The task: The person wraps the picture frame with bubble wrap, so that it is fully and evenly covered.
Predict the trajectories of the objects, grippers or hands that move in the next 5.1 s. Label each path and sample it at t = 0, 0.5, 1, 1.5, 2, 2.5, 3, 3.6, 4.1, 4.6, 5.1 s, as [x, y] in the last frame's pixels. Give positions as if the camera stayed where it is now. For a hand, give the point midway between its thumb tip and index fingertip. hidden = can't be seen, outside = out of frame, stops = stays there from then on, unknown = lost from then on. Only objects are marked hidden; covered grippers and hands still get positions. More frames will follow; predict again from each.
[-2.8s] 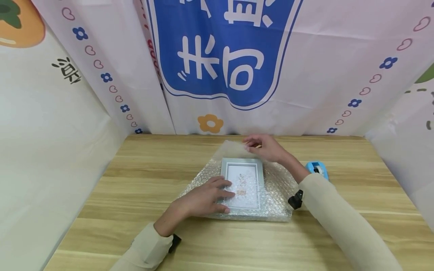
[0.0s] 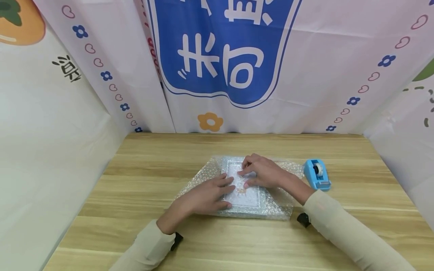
left hand: [227, 195] [227, 195] [227, 195] [227, 196] [228, 195] [227, 195] [228, 195] [198, 176] [189, 181] [188, 181] [193, 175]

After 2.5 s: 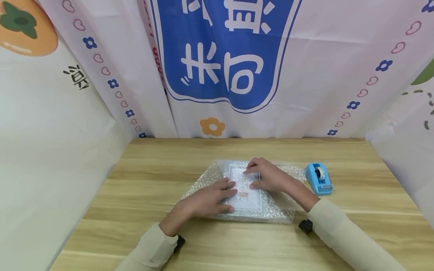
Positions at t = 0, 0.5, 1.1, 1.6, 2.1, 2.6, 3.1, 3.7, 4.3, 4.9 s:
clear bubble wrap sheet: [243, 192] [243, 191] [241, 192] [240, 192] [240, 191] [241, 191] [244, 190] [251, 190] [256, 191] [256, 190]
left hand: [229, 198] [230, 199] [201, 179] [192, 184] [191, 184] [196, 178] [212, 176] [228, 177] [231, 178] [237, 192]

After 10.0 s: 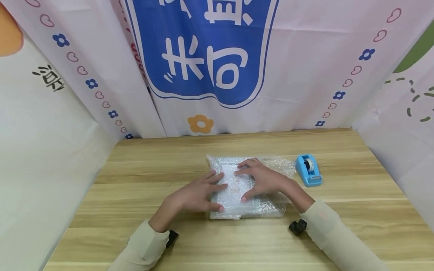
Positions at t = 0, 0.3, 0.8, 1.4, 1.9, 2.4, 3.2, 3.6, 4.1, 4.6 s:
clear bubble wrap sheet: [248, 187] [246, 187] [249, 188] [248, 187] [248, 186] [248, 186] [239, 187] stops
right hand: [232, 185] [242, 171] [262, 159] [262, 159] [265, 158] [264, 158] [251, 148] [242, 150] [236, 156] [232, 160]

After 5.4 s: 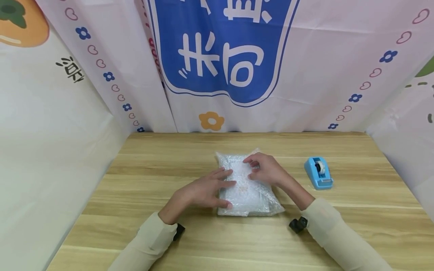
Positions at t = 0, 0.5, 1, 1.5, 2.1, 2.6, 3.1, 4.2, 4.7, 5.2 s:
left hand: [227, 194] [228, 195] [229, 191] [229, 189] [227, 195] [229, 193] [233, 195] [238, 194] [238, 194] [235, 188]
right hand: [241, 170] [240, 170] [242, 168] [248, 173] [245, 175] [244, 174] [254, 183] [252, 186] [252, 180] [250, 180]

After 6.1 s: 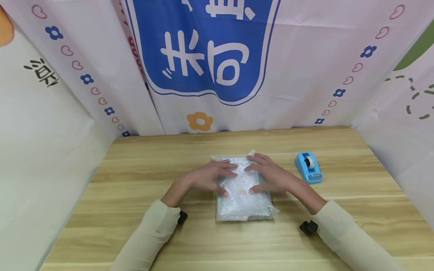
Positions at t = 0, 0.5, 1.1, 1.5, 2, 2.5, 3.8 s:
right hand: [241, 180] [259, 171] [296, 167] [305, 164] [308, 163] stops

